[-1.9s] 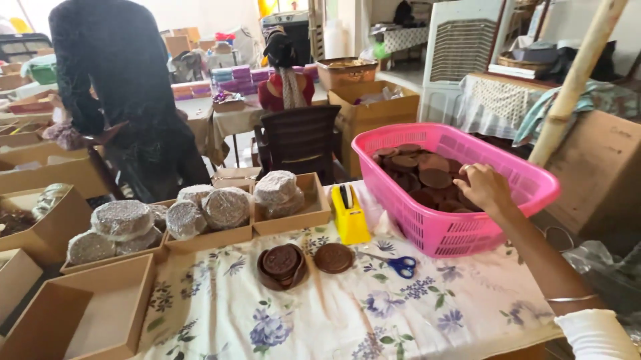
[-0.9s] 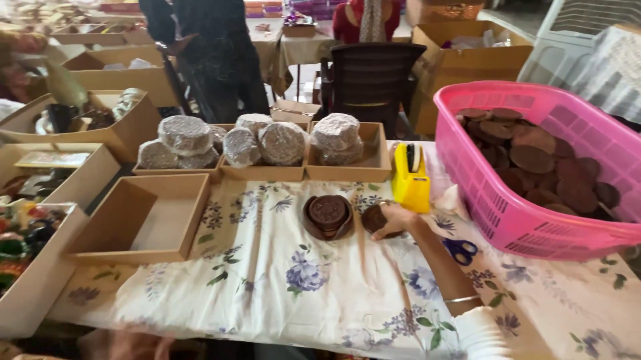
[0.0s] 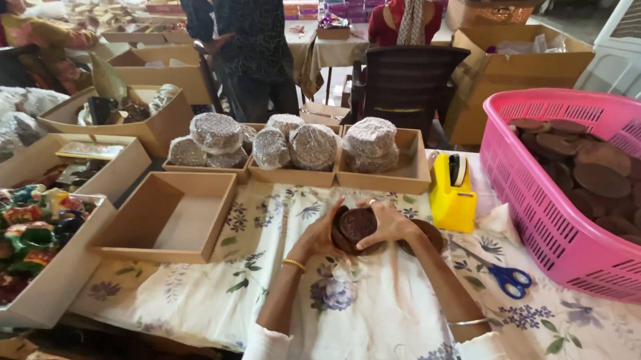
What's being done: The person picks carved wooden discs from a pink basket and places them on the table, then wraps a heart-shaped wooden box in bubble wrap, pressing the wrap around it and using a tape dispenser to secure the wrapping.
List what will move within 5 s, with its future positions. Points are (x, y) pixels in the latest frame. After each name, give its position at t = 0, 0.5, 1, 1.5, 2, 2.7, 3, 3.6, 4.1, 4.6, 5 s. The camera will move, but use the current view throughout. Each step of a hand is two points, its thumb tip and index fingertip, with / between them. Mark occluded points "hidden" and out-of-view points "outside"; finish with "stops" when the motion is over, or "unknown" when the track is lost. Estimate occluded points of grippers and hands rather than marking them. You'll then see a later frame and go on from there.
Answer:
round wooden coaster holder: (355, 232) (368, 233) (371, 237) (367, 234) (364, 233) (371, 236) (371, 236) (371, 236) (366, 233) (372, 235) (372, 235)
dark carved wooden disc: (358, 223) (423, 211) stops
brown carved wooden disc: (425, 238) (425, 238) (421, 240) (415, 201) (366, 223) stops
left hand: (346, 263)/(342, 195) (360, 266)/(350, 196) (367, 268)/(355, 203) (367, 264)/(350, 195) (364, 263)/(345, 189) (335, 261)/(312, 218) (260, 274)/(241, 286) (324, 255)/(308, 234) (365, 262)/(353, 196) (371, 260)/(353, 195) (371, 262)/(352, 194)
right hand: (360, 246)/(358, 203) (414, 221)/(433, 191) (419, 265)/(441, 228) (419, 228)/(444, 180) (375, 249)/(376, 201) (438, 174)/(446, 183) (633, 168)/(592, 189) (436, 194)/(444, 170) (376, 262)/(369, 204) stops

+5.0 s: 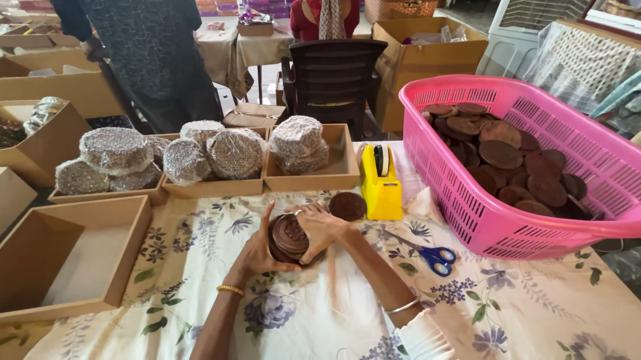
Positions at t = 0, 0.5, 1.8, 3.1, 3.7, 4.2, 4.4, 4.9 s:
round wooden coaster holder: (294, 241) (282, 232) (282, 231) (292, 230) (295, 231) stops
brown carved wooden disc: (292, 233) (329, 196) (343, 195) stops
small pale wiping cloth: (423, 205) (423, 205) (423, 205) (291, 230) (298, 207) (288, 225) (291, 213) (297, 232)
left hand: (298, 269)/(270, 200) (287, 264)/(254, 197) (297, 264)/(283, 233) (296, 261)/(273, 204) (302, 258)/(286, 202) (305, 261)/(276, 200) (307, 261)/(282, 200) (308, 258)/(276, 199)
right hand: (305, 262)/(289, 207) (333, 227)/(329, 175) (371, 183)/(380, 171) (298, 235)/(290, 221) (305, 216)/(301, 207) (294, 227)/(286, 224) (300, 217)/(293, 210) (294, 239)/(289, 234)

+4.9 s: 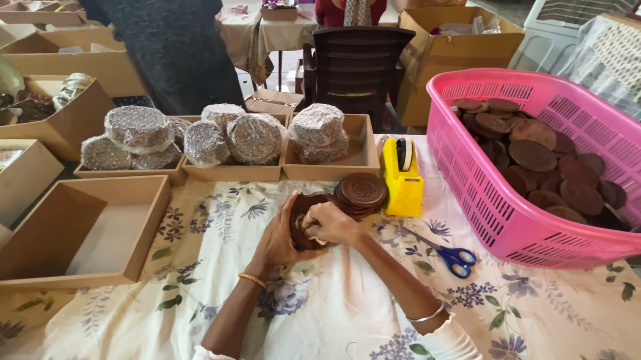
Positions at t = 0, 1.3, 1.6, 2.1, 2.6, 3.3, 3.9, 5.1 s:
round wooden coaster holder: (312, 222) (314, 217) (311, 218) (312, 216) (311, 213) (314, 208) (314, 212) (309, 199)
small pale wiping cloth: (311, 225) (310, 199) (313, 203) (305, 216) (310, 216) (314, 193) (322, 228) (314, 213)
left hand: (322, 253)/(292, 191) (321, 246)/(296, 189) (322, 247)/(294, 188) (320, 249)/(290, 191) (322, 248)/(289, 189) (326, 237)/(299, 196) (321, 240)/(302, 191) (306, 220)/(295, 200)
right hand: (308, 232)/(304, 226) (319, 205)/(312, 198) (327, 208)/(320, 194) (303, 220)/(301, 211) (308, 223)/(306, 214) (313, 200)/(314, 190) (317, 223)/(317, 207) (318, 221)/(311, 207)

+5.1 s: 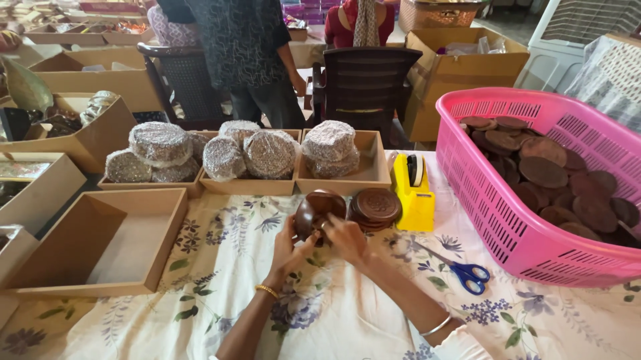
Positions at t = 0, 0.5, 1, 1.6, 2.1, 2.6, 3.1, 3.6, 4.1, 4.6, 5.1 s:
round wooden coaster holder: (319, 214) (316, 216) (316, 216) (318, 221) (321, 221) (327, 226) stops
small pale wiping cloth: (324, 228) (321, 227) (319, 226) (329, 218) (330, 217) (335, 220) (338, 222) (330, 226) (328, 220) (328, 216) (330, 214)
left hand: (317, 235)/(306, 215) (314, 235)/(301, 218) (312, 233)/(302, 217) (314, 240)/(305, 220) (314, 241)/(308, 221) (322, 250)/(315, 223) (322, 250)/(312, 222) (323, 252)/(311, 225) (319, 251)/(305, 224) (317, 252)/(305, 228) (322, 252)/(308, 225)
right hand: (328, 236)/(321, 223) (332, 239)/(325, 223) (329, 243)/(324, 221) (331, 236)/(323, 227) (330, 237)/(324, 230) (335, 236)/(328, 227) (330, 234)/(331, 216) (328, 233)/(327, 213) (332, 236)/(321, 223) (331, 235)/(322, 226) (338, 228)/(334, 221)

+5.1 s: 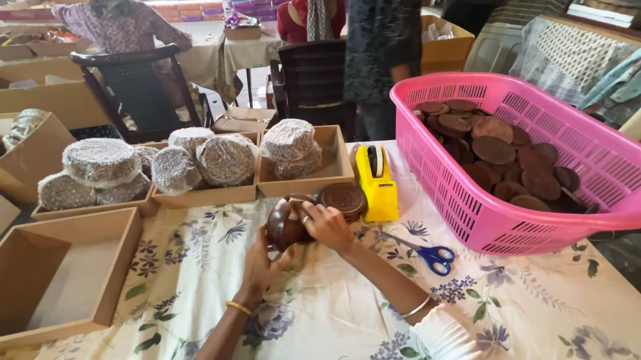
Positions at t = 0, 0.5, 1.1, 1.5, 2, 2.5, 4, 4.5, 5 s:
round wooden coaster holder: (291, 222) (291, 220) (291, 216) (284, 227) (296, 228) (293, 226) (284, 229) (294, 225) (296, 242)
small pale wiping cloth: (297, 209) (305, 215) (295, 223) (289, 200) (298, 194) (299, 194) (292, 203) (308, 202) (300, 219)
left hand: (292, 248)/(276, 222) (297, 247)/(275, 219) (302, 249)/(277, 224) (303, 252)/(267, 210) (309, 254)/(273, 204) (300, 249)/(278, 206) (298, 248)/(272, 217) (299, 249)/(279, 214) (304, 255)/(286, 220)
right hand: (307, 223)/(302, 216) (312, 225)/(311, 221) (294, 224)/(291, 214) (304, 207)/(302, 204) (306, 211)/(294, 196) (315, 204)/(296, 192) (294, 223)/(286, 194) (315, 208)/(304, 189) (299, 224)/(292, 213)

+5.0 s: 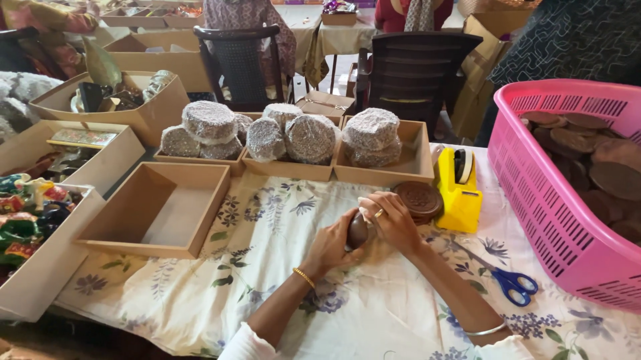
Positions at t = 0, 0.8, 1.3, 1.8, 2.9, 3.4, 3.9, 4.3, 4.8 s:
round wooden coaster holder: (359, 229) (373, 227) (345, 221) (346, 210) (354, 214) (355, 217) (366, 212) (343, 210) (359, 224)
small pale wiping cloth: (369, 208) (394, 192) (354, 196) (372, 199) (370, 196) (371, 198) (387, 200) (378, 212) (375, 212)
left hand: (364, 243)/(353, 206) (356, 248)/(356, 204) (341, 223)/(334, 195) (337, 222)/(322, 195) (362, 230)/(336, 198) (360, 236)/(336, 195) (355, 241)/(365, 208) (351, 239)/(345, 228) (367, 254)/(340, 204)
right hand: (366, 212)/(362, 200) (404, 175)/(394, 182) (357, 203)/(349, 191) (370, 208)/(373, 183) (374, 206)/(377, 183) (375, 204)/(374, 184) (383, 207)/(389, 189) (381, 222)/(378, 202) (379, 222)/(385, 206)

